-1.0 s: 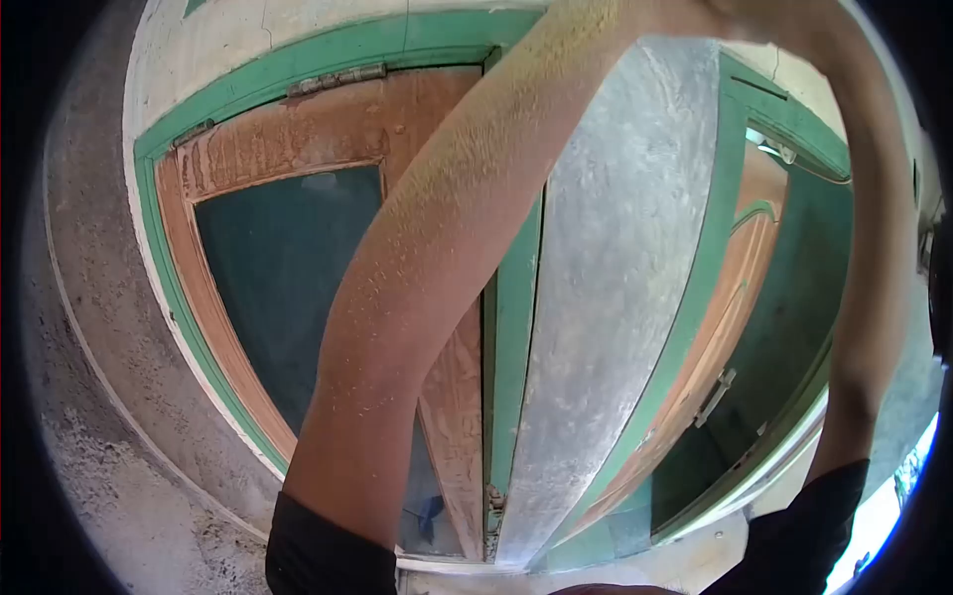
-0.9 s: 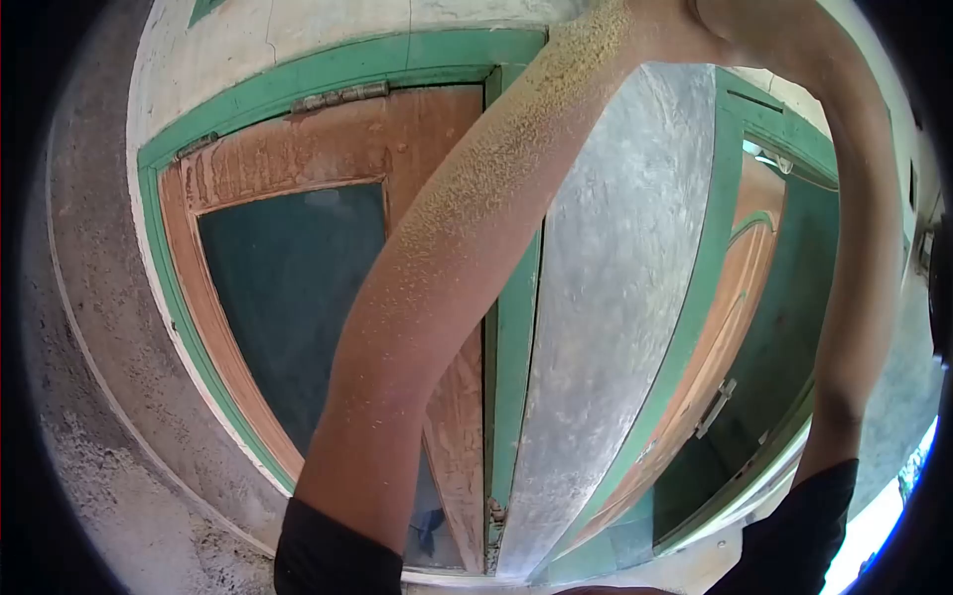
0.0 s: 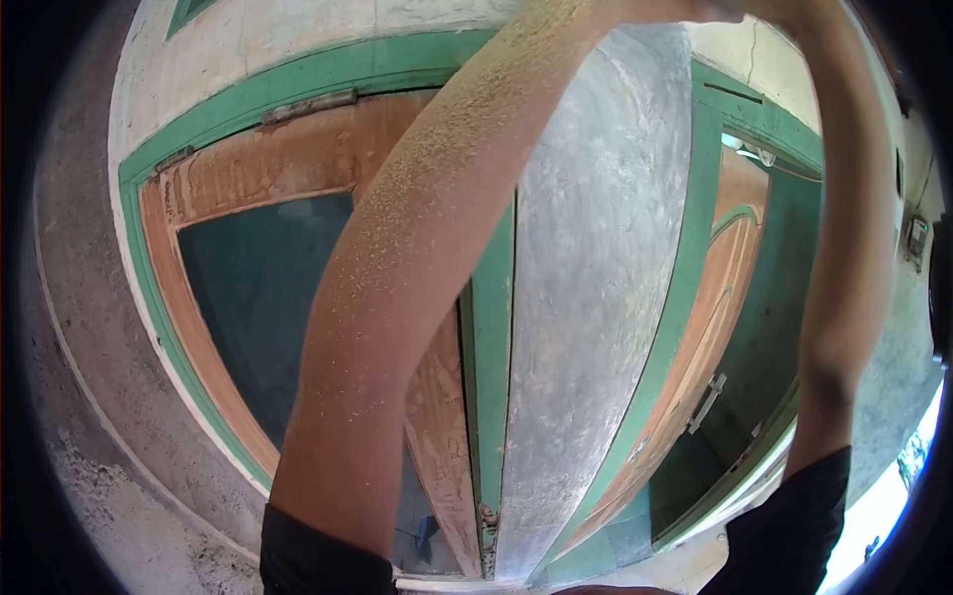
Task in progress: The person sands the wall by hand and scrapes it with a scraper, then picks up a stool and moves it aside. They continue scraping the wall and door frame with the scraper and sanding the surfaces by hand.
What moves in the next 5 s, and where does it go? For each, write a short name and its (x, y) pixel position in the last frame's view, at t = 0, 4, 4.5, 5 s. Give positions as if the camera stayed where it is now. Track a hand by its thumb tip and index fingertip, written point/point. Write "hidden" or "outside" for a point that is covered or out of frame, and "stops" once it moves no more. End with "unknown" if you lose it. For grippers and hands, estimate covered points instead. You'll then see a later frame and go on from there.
left hand: (730, 16)/outside (694, 17)/outside outside outside

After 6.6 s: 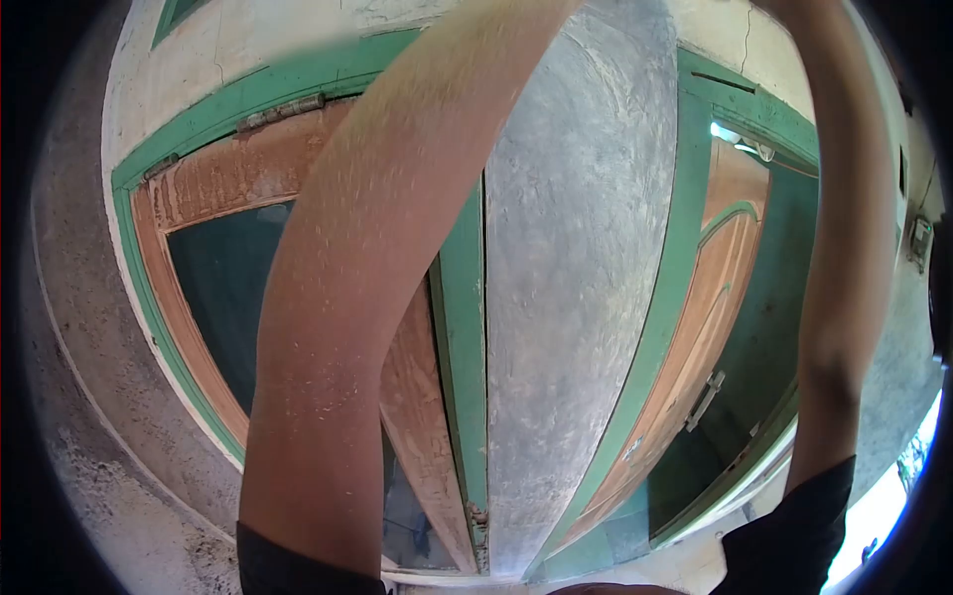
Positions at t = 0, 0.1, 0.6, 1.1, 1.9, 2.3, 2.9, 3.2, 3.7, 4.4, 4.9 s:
yellow scraper: hidden hidden (671, 215) (522, 529) (577, 497) (652, 453) (798, 107) (792, 106) (733, 203) (651, 300) (641, 304)
piece of sandpaper: hidden hidden (698, 323) (641, 445) (578, 532) (588, 534) (532, 478) (568, 122) outside hidden hidden
left hand: (664, 33)/outside (692, 30)/outside (662, 352)/(727, 279) (537, 561)/(527, 529) (585, 539)/(582, 521) (602, 535)/(606, 524) (537, 485)/(532, 465) (547, 141)/(544, 118) outside outside outside
right hand: outside outside (670, 336)/(671, 293) (547, 538)/(528, 527) (582, 506)/(568, 502) (696, 436)/(652, 428) (779, 89)/(747, 83) (774, 89)/(740, 78) (734, 201)/(735, 182) (656, 252)/(673, 251) (641, 253)/(640, 219)

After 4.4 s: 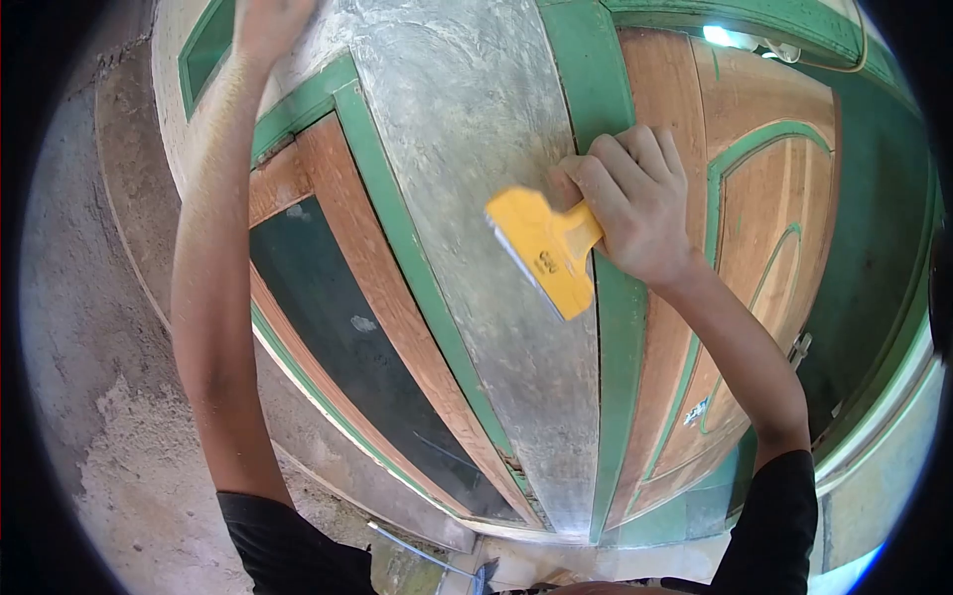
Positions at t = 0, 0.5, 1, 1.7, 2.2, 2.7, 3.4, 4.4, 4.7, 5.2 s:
yellow scraper: (566, 238) (551, 242) (551, 245) (556, 238) (554, 242) (555, 242) (554, 247) (551, 252) stops
left hand: outside outside outside outside (358, 1)/outside outside (421, 24)/outside outside (394, 17)/outside outside
right hand: (568, 184)/(585, 179) (552, 189)/(524, 155) (553, 187)/(529, 154) (556, 184)/(530, 153) (552, 203)/(526, 159) (554, 191)/(517, 159) (545, 198)/(513, 161) (551, 197)/(517, 162) stops

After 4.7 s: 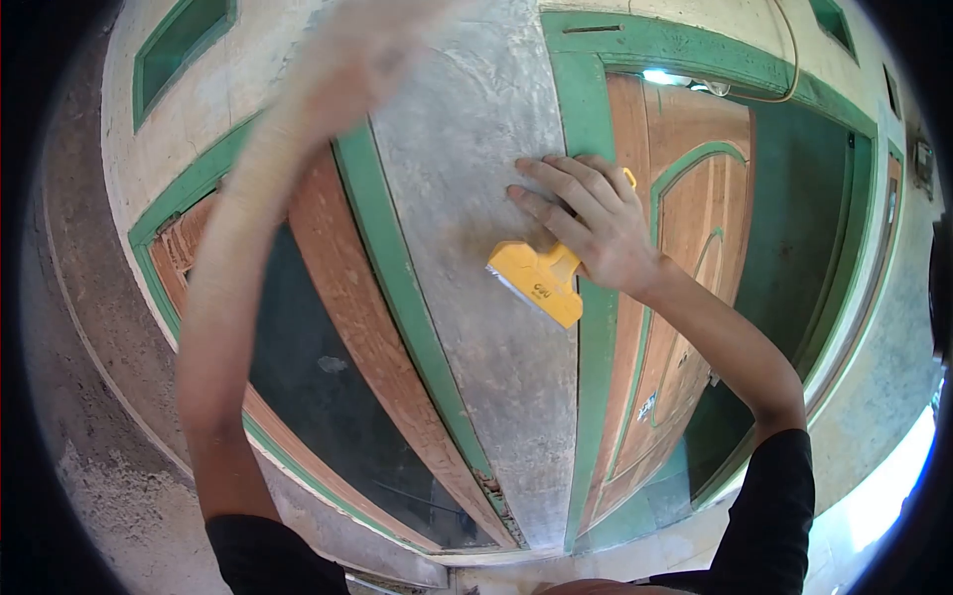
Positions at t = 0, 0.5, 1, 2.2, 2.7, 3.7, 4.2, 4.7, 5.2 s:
piece of sandpaper: hidden hidden hidden hidden hidden (501, 12) (479, 34) outside (493, 142)
left hand: (417, 38)/outside outside outside (383, 45)/(404, 6) outside (454, 20)/outside (446, 45)/(469, 29) (410, 33)/(437, 10) (453, 178)/(485, 134)

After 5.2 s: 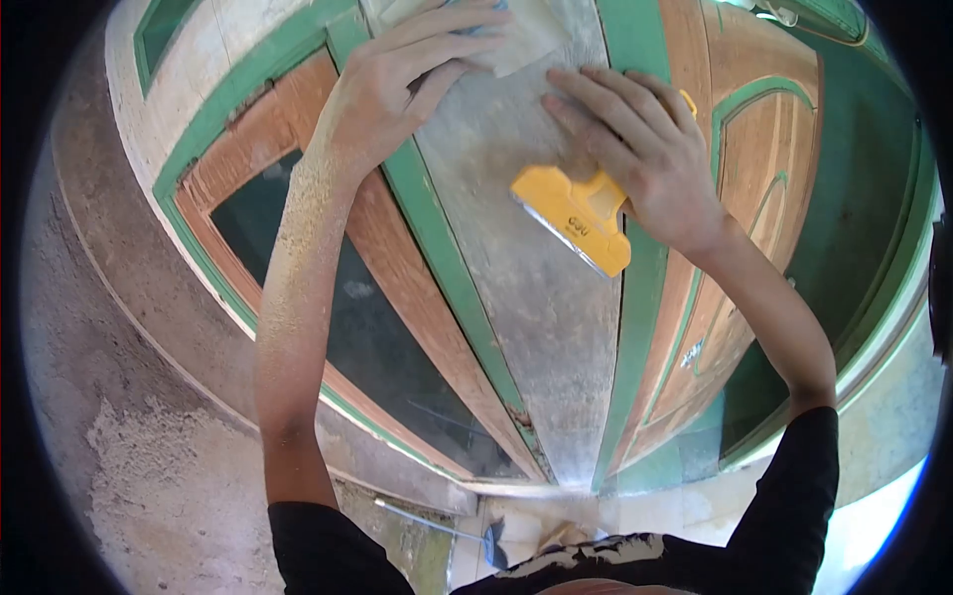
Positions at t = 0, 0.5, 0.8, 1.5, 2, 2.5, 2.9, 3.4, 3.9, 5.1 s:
yellow scraper: (590, 205) (607, 417) (571, 449) (573, 424) (561, 431) (519, 366) (510, 387) (510, 431) (494, 451) (453, 479)
piece of sandpaper: (514, 37) (485, 436) (498, 468) (555, 474) (547, 459) (535, 401) (536, 408) (529, 442) (514, 462) (458, 495)
left hand: (469, 81)/(502, 28) (475, 434)/(469, 429) (482, 467)/(477, 454) (549, 474)/(533, 457) (541, 452)/(526, 439) (516, 406)/(517, 376) (519, 422)/(523, 398) (526, 456)/(531, 452) (515, 475)/(516, 461) (460, 491)/(447, 484)
right hand: (593, 152)/(562, 108) (600, 427)/(612, 423) (562, 456)/(579, 460) (574, 447)/(566, 432) (558, 467)/(550, 447) (533, 413)/(523, 380) (546, 417)/(540, 391) (543, 436)/(534, 424) (527, 455)/(518, 443) (459, 501)/(454, 481)

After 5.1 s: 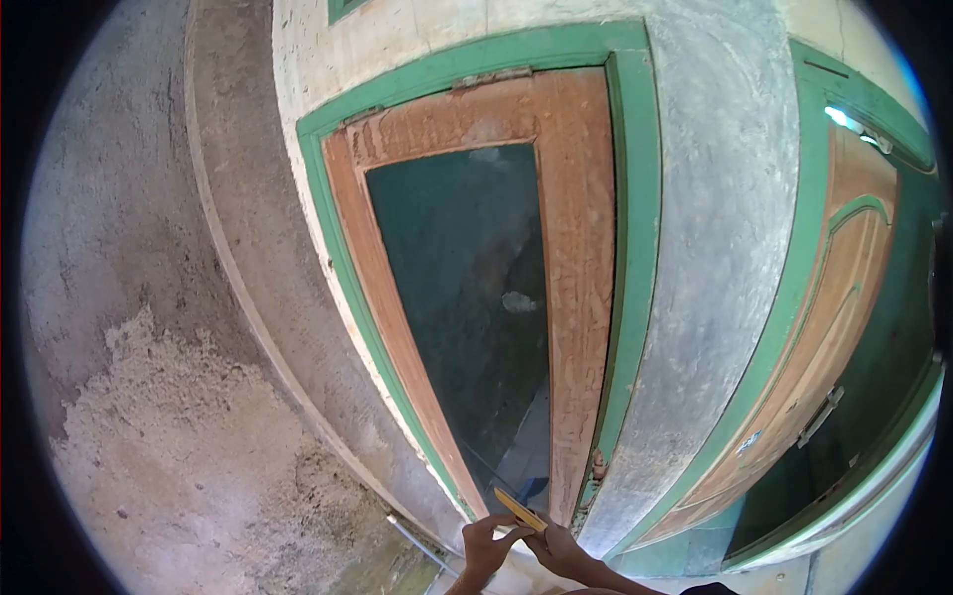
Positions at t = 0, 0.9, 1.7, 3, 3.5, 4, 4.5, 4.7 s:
yellow scraper: (524, 515) (559, 517) (567, 508) (648, 368) (704, 360) stops
piece of sandpaper: (524, 531) (557, 535) (568, 528) (667, 400) (702, 410) (708, 410) (706, 405) (701, 395)
left hand: (529, 527)/(517, 518) (546, 532)/(553, 518) (560, 527)/(563, 513) (675, 391)/(690, 381) (700, 379)/(712, 390) (708, 366)/(723, 389) stops
right hand: (523, 538)/(523, 517) (550, 540)/(562, 518) (577, 531)/(566, 522) (651, 427)/(690, 389) (689, 435)/(717, 381) (695, 434)/(717, 384) (692, 430)/(715, 383) (686, 429)/(713, 382)

